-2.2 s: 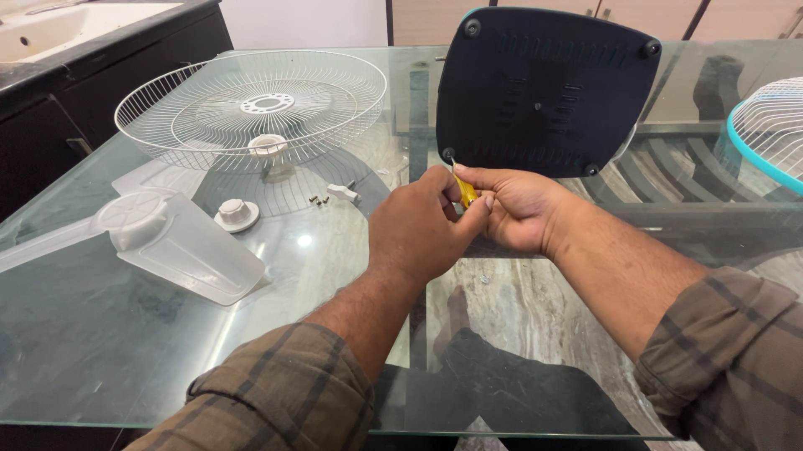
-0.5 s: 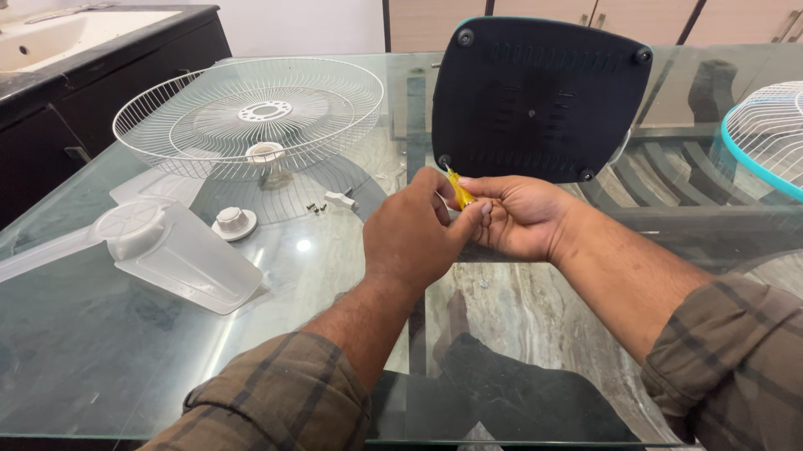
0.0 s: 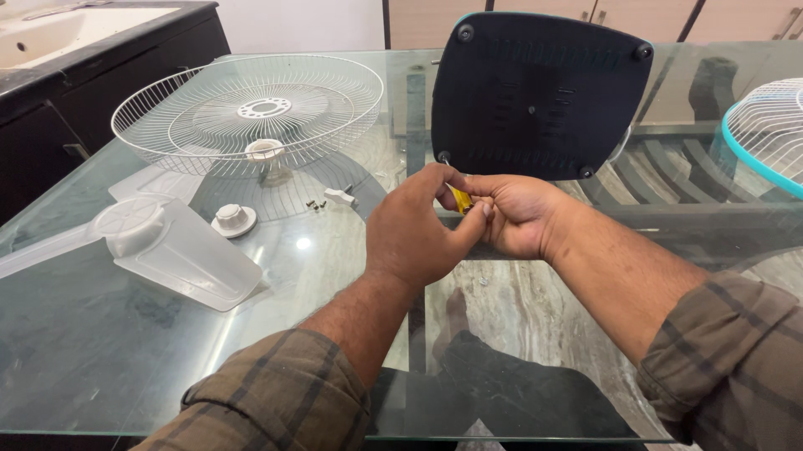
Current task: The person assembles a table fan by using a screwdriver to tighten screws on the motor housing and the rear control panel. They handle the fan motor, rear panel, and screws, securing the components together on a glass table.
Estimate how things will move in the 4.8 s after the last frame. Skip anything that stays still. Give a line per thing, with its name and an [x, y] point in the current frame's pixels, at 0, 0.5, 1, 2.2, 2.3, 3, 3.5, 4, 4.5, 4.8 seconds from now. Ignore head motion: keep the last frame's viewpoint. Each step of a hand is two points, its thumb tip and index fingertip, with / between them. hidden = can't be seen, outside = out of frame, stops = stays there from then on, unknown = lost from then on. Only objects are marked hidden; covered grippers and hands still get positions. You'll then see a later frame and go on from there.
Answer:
yellow-handled screwdriver: [460, 198] [461, 196] [458, 189] [465, 197] [464, 197] [462, 195] [460, 194] [461, 196] [448, 182] [449, 183]
left hand: [486, 209]/[460, 189] [483, 209]/[460, 180] [467, 200]/[454, 178] [483, 213]/[464, 190] [480, 212]/[463, 188] [477, 207]/[462, 187] [480, 203]/[459, 182] [479, 201]/[455, 192] [470, 187]/[437, 196] [470, 188]/[437, 203]

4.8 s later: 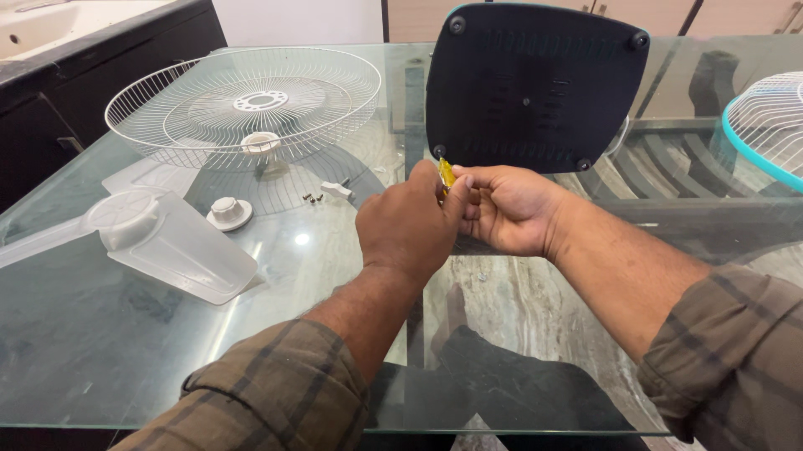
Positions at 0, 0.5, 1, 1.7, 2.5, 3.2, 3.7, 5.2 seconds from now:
left hand: [468, 180]/[434, 196] [468, 181]/[444, 211] [473, 195]/[444, 207] [462, 176]/[446, 217] [459, 182]/[443, 210] [475, 194]/[445, 207] [459, 182]/[443, 215] [458, 183]/[441, 214]

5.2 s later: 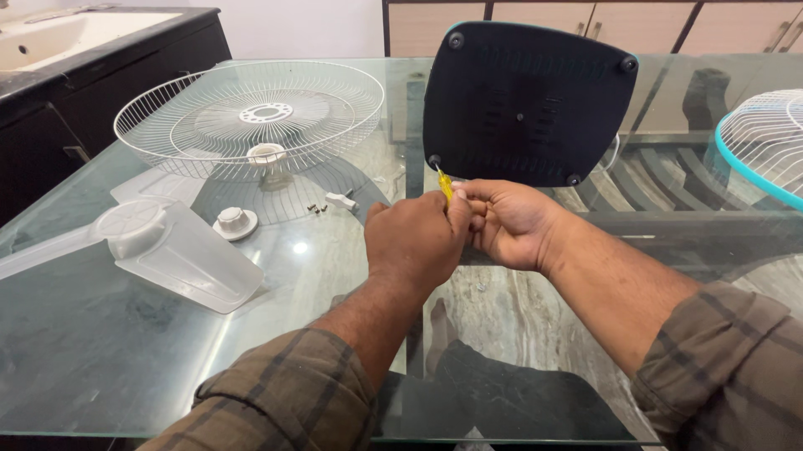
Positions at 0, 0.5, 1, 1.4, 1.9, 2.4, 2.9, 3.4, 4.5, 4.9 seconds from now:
yellow-handled screwdriver: [447, 189] [451, 191] [455, 196] [451, 188] [455, 192] [633, 138] [630, 156] [613, 155] [606, 157] [604, 155]
left hand: [464, 198]/[446, 228] [472, 206]/[447, 222] [474, 212]/[445, 221] [473, 204]/[452, 226] [481, 209]/[457, 227] [468, 201]/[449, 220] [447, 204]/[427, 192] [447, 163]/[415, 155] [428, 144]/[422, 172] [439, 148]/[426, 165]
right hand: [456, 181]/[446, 192] [460, 168]/[446, 189] [458, 183]/[446, 194] [460, 182]/[450, 196] [464, 188]/[455, 199] [588, 154]/[598, 165] [602, 180]/[620, 184] [587, 181]/[605, 178] stops

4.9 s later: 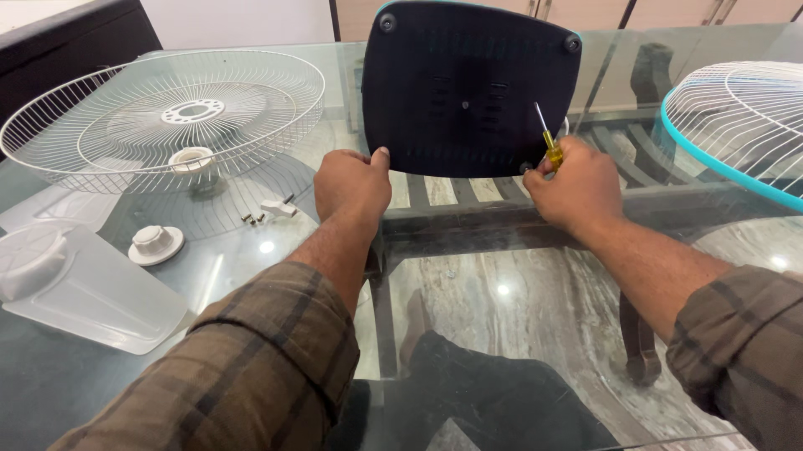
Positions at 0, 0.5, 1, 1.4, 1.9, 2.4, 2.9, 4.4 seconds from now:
yellow-handled screwdriver: [552, 148] [551, 151] [556, 152] [556, 155] [556, 155] [550, 164] [529, 178] [513, 190]
black rubber foot with screw: [375, 155] [372, 168] [310, 188] [287, 232] hidden hidden hidden [277, 226]
left hand: [385, 151]/[374, 169] [379, 167]/[376, 168] [317, 187]/[311, 184] [284, 221]/[283, 229] [271, 218]/[271, 224] [295, 212]/[287, 208] [333, 221]/[326, 217] [495, 234]/[486, 212]
right hand: [533, 176]/[552, 174] [532, 177]/[550, 174] [534, 177]/[550, 176] [534, 178]/[553, 182] [531, 179]/[553, 184] [524, 177]/[555, 175] [518, 193]/[534, 179] [504, 201]/[494, 179]

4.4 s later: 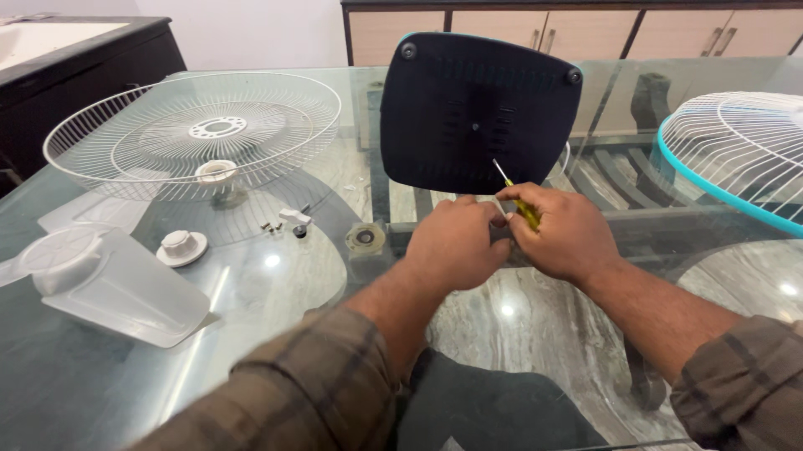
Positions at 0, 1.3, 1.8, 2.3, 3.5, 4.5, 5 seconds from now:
yellow-handled screwdriver: [522, 205] [516, 227] [520, 228] [524, 226] [529, 227] [534, 225] [535, 226]
left hand: [504, 247]/[496, 226] [522, 255]/[505, 241] [522, 257]/[511, 238] [527, 255]/[514, 233] [532, 245]/[528, 227] [538, 243]/[526, 229] [540, 246]/[525, 230]
right hand: [513, 216]/[504, 195] [520, 212]/[513, 225] [525, 210]/[515, 224] [528, 208]/[515, 222] [520, 199]/[522, 219] [533, 208]/[526, 219] [534, 208]/[528, 220]

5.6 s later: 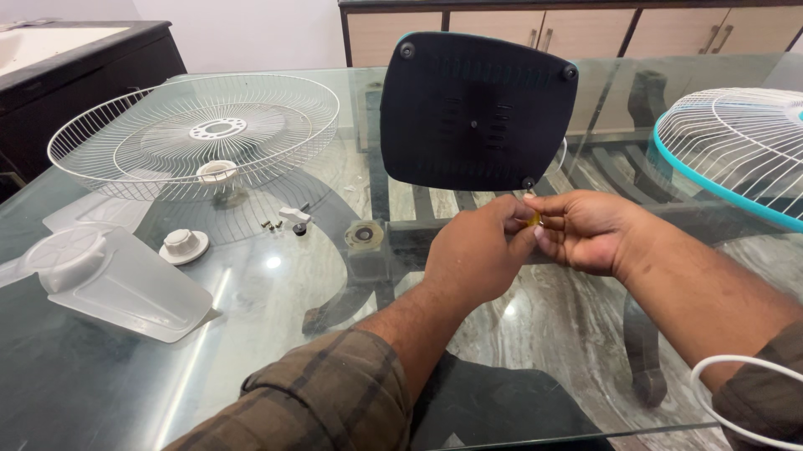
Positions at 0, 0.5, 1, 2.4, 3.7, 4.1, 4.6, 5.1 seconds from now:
yellow-handled screwdriver: [534, 215] [536, 215] [541, 217] [534, 223] [529, 206] [531, 213] [532, 216] [525, 193]
left hand: [537, 232]/[527, 218] [541, 230]/[530, 220] [545, 232]/[531, 217] [536, 217]/[547, 242] [537, 211]/[547, 242] [541, 209]/[541, 251] [555, 224]/[537, 246] [516, 209]/[512, 237]
right hand: [531, 196]/[524, 211] [529, 200]/[521, 215] [534, 197]/[525, 212] [529, 199]/[518, 213] [530, 190]/[518, 211] [523, 195]/[539, 209] [520, 197]/[525, 215] [542, 181]/[536, 204]

